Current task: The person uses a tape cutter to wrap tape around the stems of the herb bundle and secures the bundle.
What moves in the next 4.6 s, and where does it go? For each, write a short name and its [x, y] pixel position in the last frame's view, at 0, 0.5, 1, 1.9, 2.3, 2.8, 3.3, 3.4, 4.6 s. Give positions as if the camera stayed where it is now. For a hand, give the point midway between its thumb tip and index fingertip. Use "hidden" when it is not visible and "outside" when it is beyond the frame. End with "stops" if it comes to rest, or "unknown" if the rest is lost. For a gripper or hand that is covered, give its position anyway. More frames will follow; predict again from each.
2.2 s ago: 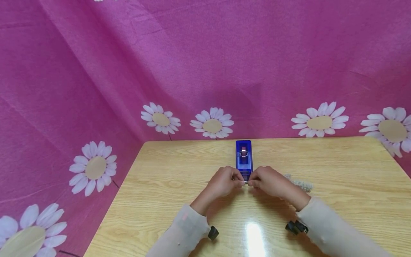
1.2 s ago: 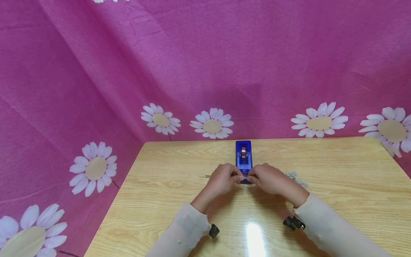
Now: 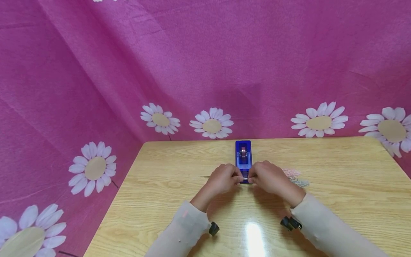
right hand: [249, 179] [250, 178] [249, 177] [249, 177] [248, 176] [249, 167] [244, 151] stops

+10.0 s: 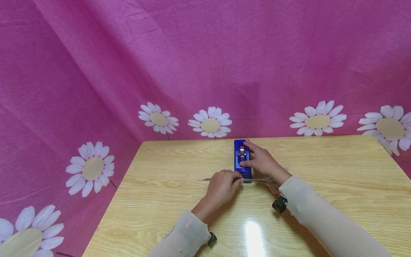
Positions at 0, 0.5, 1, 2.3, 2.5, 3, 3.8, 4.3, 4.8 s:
artificial herb bundle with pale green and pink sprigs: [254, 180] [254, 183] [252, 184] [221, 191] [212, 194] [195, 193] [193, 183] [198, 176] [199, 176]
left hand: [244, 177] [243, 182] [241, 183] [215, 192] [209, 194] [195, 194] [198, 179] [202, 171] [203, 169]

